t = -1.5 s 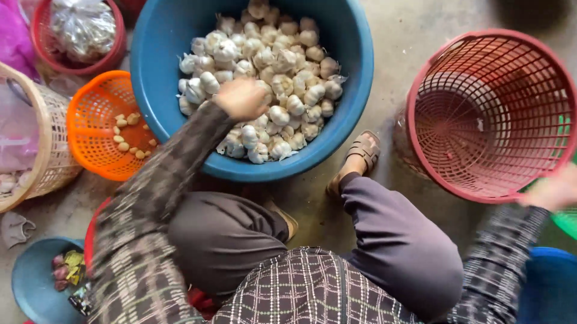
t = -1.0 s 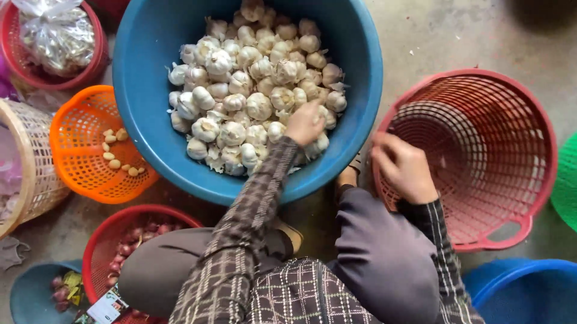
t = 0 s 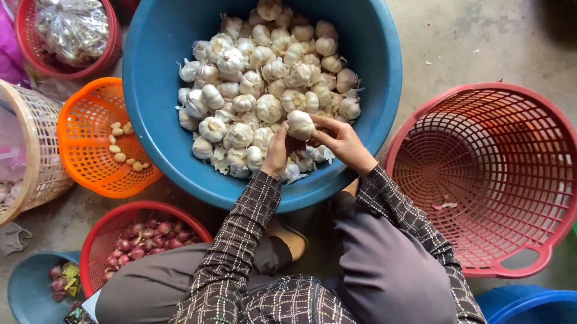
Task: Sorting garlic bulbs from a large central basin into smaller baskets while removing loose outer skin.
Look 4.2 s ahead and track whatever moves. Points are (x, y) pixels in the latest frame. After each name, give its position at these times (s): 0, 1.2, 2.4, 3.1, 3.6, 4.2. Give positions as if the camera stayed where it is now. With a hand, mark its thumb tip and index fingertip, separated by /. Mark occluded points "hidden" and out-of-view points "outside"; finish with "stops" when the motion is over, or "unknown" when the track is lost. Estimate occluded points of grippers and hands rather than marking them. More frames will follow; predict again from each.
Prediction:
garlic bulb: (300, 125) (300, 138) (318, 140) (304, 127) (311, 138) (299, 128)
left hand: (283, 119)/(302, 131) (296, 125)/(298, 132) (334, 154)/(325, 121) (291, 126)/(295, 115) (300, 131)/(306, 134) (282, 125)/(286, 109)
right hand: (314, 134)/(309, 114) (312, 144)/(309, 146) (327, 116)/(318, 129) (307, 132)/(309, 113) (304, 137)/(309, 140) (311, 140)/(312, 122)

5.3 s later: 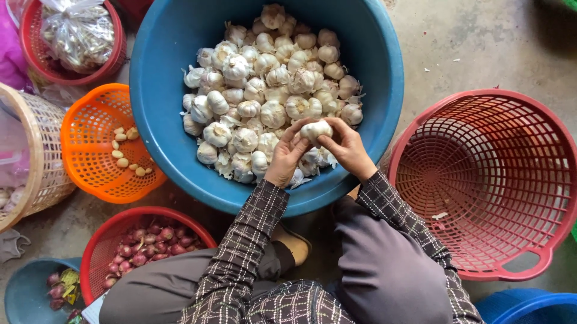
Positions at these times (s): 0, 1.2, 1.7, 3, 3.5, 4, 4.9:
garlic bulb: (316, 132) (404, 175) stops
garlic bulb: hidden (304, 131) (416, 136) (415, 210) stops
garlic bulb: hidden hidden (245, 120) (302, 136) (313, 142) (314, 146) (319, 144)
left hand: (308, 139)/(306, 117) (318, 146)/(294, 107) (260, 120)/(259, 115) (296, 134)/(297, 128) (303, 134)/(313, 141) (329, 152)/(314, 151) (319, 148)/(319, 147)
right hand: (318, 139)/(319, 120) (320, 120)/(309, 130) (411, 241)/(372, 217) (327, 130)/(322, 139) (326, 131)/(313, 133) (319, 134)/(324, 118) (324, 126)/(321, 134)

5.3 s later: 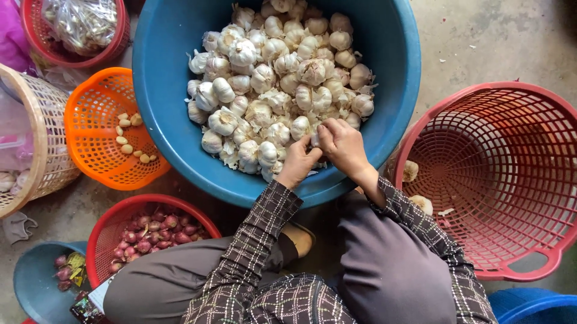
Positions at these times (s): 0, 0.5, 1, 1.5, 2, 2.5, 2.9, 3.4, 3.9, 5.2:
garlic bulb: (318, 140) (330, 135) (338, 129) (340, 134) (340, 130) (329, 126) (337, 124) (328, 134) (332, 138) (338, 145)
small garlic clove: hidden hidden (315, 139) (293, 130) (275, 135) (252, 139) (231, 149) (185, 176) (139, 189) hidden
left hand: (321, 149)/(321, 145) (327, 141)/(331, 133) (314, 139)/(324, 148) (294, 129)/(294, 114) (274, 138)/(272, 128) (244, 140)/(242, 129) (212, 147)/(219, 131) (196, 174)/(171, 159) (142, 188)/(140, 178) (318, 121)/(322, 124)
right hand: (320, 127)/(321, 127) (332, 115)/(326, 117) (339, 107)/(343, 118) (345, 110)/(335, 114) (348, 105)/(334, 112) (333, 104)/(328, 106) (346, 94)/(330, 101) (326, 120)/(323, 109) (328, 125)/(325, 110) (329, 131)/(325, 110)

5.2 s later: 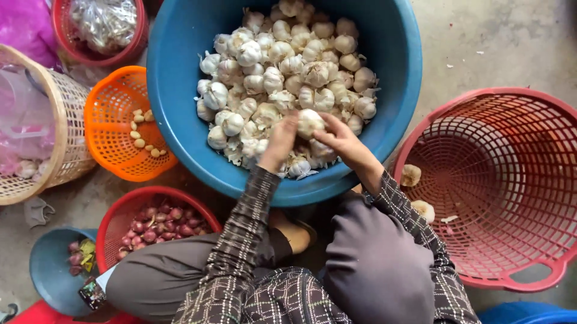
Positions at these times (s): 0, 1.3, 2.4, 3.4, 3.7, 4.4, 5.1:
bright blue plastic basket: (532, 314) (532, 314) (532, 314) outside outside (505, 301) (505, 301)
garlic bulb: (323, 147) (320, 165) outside (445, 313) (439, 309) (480, 318) hidden
garlic bulb: (309, 123) (305, 135) (501, 322) (457, 300) (448, 296) (502, 307) hidden
left hand: (303, 122)/(309, 126) (290, 123)/(297, 137) (309, 153)/(309, 140) (303, 163)/(307, 155) (301, 164)/(305, 157) (280, 160)/(283, 153) (286, 94)/(286, 70)
right hand: (313, 133)/(311, 112) (311, 133)/(305, 121) outside/(513, 317) (420, 280)/(431, 275) (442, 301)/(441, 293) (495, 314)/(499, 304) (336, 124)/(336, 112)

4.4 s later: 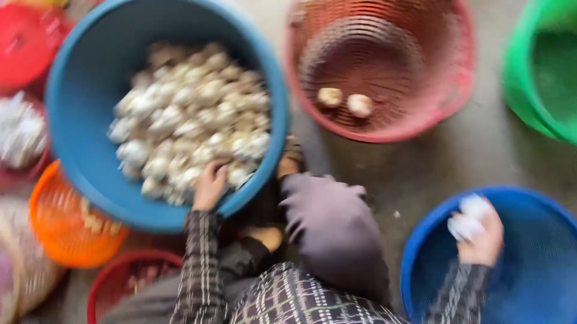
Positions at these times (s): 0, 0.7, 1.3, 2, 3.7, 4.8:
garlic bulb: hidden (195, 106) (211, 131) (215, 135) (345, 59) (339, 82)
garlic bulb: hidden hidden hidden hidden (152, 108) (220, 121)
left hand: (224, 170)/(226, 163) (208, 114)/(197, 95) (204, 130)/(205, 115) (221, 136)/(211, 118) (176, 115)/(151, 96) (225, 132)/(204, 106)
right hand: (472, 217)/(473, 207) (236, 115)/(234, 106) (213, 116)/(215, 124) (210, 118)/(213, 110) (333, 58)/(348, 48) (227, 99)/(230, 124)

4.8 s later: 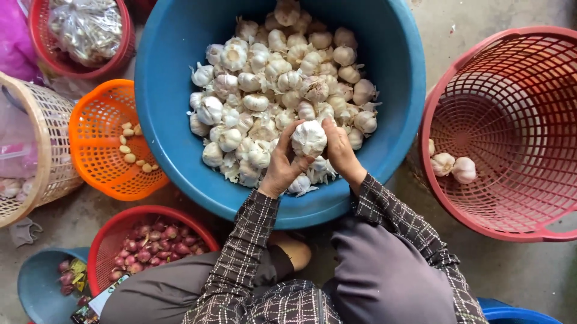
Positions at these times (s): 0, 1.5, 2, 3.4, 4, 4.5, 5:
garlic bulb: (309, 139) (414, 153) (339, 167) (458, 130) (431, 156) stops
garlic bulb: (210, 111) (222, 104) (335, 134) (441, 118) (458, 135) stops
garlic bulb: hidden hidden hidden hidden (245, 66) (304, 136) (310, 140)
left hand: (315, 158)/(301, 117) (231, 115)/(212, 98) (320, 148)/(319, 113) (275, 116)/(271, 111) (248, 58)/(246, 56) (294, 130)/(309, 114) (298, 127)/(317, 117)
right hand: (325, 116)/(315, 142) (429, 142)/(414, 131) (335, 133)/(322, 136) (431, 154)/(441, 145) (323, 131)/(316, 118) (320, 126)/(306, 127) (329, 125)/(321, 114)

